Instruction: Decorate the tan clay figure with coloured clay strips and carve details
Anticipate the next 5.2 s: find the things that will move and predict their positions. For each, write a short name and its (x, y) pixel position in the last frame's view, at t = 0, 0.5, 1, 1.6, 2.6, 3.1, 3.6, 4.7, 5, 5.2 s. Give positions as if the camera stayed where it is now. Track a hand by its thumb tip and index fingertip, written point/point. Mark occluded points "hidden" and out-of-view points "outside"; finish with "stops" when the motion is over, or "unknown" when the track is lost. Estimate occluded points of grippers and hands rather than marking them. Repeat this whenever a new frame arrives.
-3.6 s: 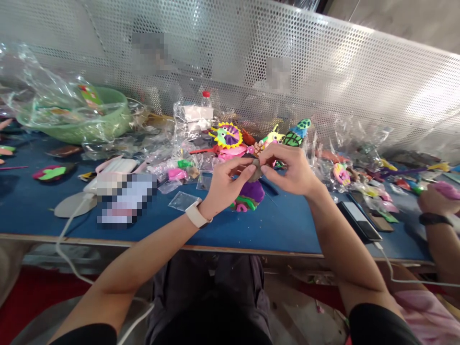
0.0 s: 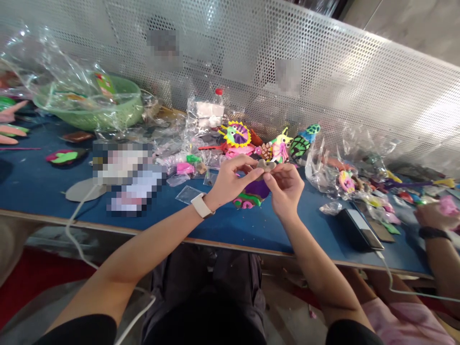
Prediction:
tan clay fish with purple, green and pink decoration: (254, 191) (255, 190) (256, 192) (254, 189) (259, 191) (261, 190) (259, 185) (260, 206) (250, 217) (250, 217)
left hand: (267, 170)/(262, 169) (268, 170)/(264, 170) (272, 166)/(264, 168) (271, 160)/(269, 165) (263, 185)/(261, 174) (256, 189)/(241, 190) unknown
right hand: (262, 174)/(272, 171) (271, 168)/(269, 166) (271, 165)/(268, 168) (271, 164)/(269, 165) (274, 165)/(271, 165) (266, 168)/(269, 172) (263, 170)/(256, 172) (271, 199)/(270, 203) (288, 225)/(272, 224) (303, 259)/(284, 245)

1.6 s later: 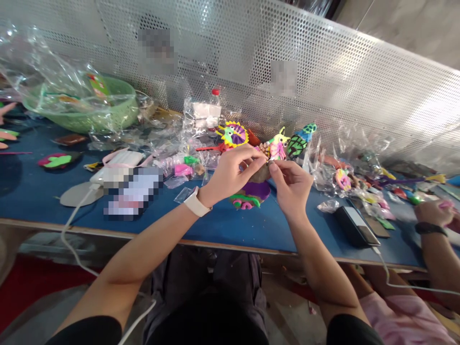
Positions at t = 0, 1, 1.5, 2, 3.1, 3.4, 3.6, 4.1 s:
tan clay fish with purple, green and pink decoration: (254, 190) (258, 191) (260, 190) (258, 185) (260, 206) (249, 217) stops
left hand: (270, 160)/(267, 166) (262, 185)/(260, 175) (255, 189)/(240, 190) unknown
right hand: (269, 164)/(267, 165) (273, 165)/(270, 165) (264, 169)/(267, 172) (262, 170)/(255, 172) (270, 199)/(269, 203) (287, 224)/(272, 223) (303, 257)/(284, 244) (272, 238)/(277, 204)

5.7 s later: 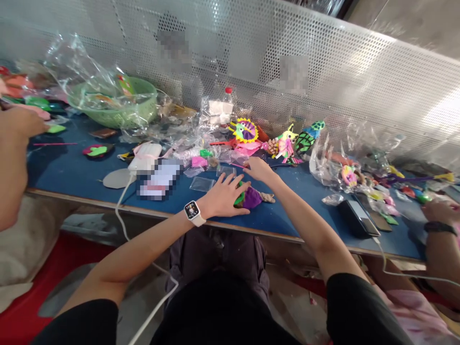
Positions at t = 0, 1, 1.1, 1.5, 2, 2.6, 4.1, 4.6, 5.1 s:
left hand: (249, 212)/(249, 183) (233, 206)/(233, 185) stops

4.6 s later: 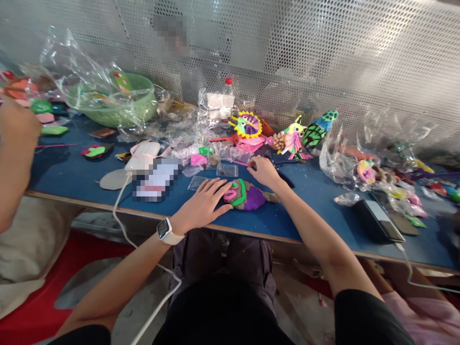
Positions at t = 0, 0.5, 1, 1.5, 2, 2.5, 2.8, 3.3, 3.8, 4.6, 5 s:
left hand: (232, 206)/(234, 185) (232, 206)/(234, 184) (232, 206)/(235, 184) (232, 206)/(235, 184) (232, 206)/(236, 184) (232, 206)/(233, 184) (232, 206)/(234, 184) (231, 201)/(231, 182) (226, 164)/(234, 157) (220, 156)/(228, 151) (218, 153)/(224, 150)
right hand: (248, 169)/(247, 167) (245, 171)/(243, 166) (239, 169)/(239, 167) (250, 167)/(245, 167) stops

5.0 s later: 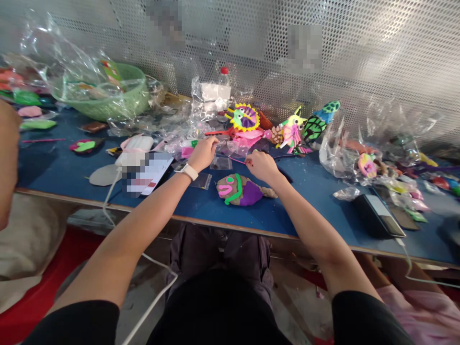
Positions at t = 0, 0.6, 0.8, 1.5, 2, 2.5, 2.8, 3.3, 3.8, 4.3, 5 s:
left hand: (214, 147)/(220, 145) (211, 145)/(218, 143) (211, 145)/(218, 143) (208, 147)/(219, 144) (206, 146)/(215, 136) (207, 132)/(210, 135) (205, 131)/(211, 141) (216, 162)/(223, 163) (219, 153)/(225, 156) (218, 143)/(208, 157) (213, 165)/(214, 167)

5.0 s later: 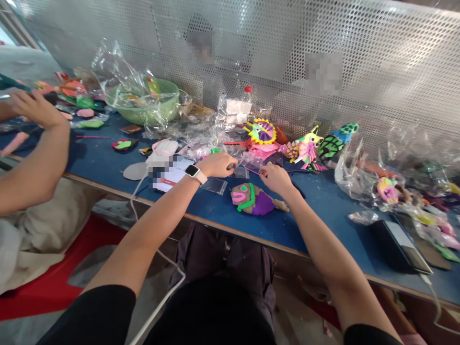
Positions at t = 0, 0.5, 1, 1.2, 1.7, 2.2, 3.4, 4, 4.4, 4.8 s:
left hand: (230, 172)/(230, 174) (234, 171)/(231, 173) (239, 169)/(238, 173) (238, 168)/(237, 167) (229, 160)/(230, 157) (228, 160)/(230, 155) (237, 162)/(240, 163) (245, 168)/(247, 168) (242, 172)/(246, 171) (245, 173)/(250, 173)
right hand: (262, 174)/(258, 175) (260, 172)/(258, 172) (262, 172)/(261, 162) (265, 170)/(263, 160) (269, 170)/(266, 165) (268, 169)/(269, 162) (171, 216)/(165, 209) (282, 195)/(278, 196) (288, 184)/(288, 177) (286, 180)/(288, 170)

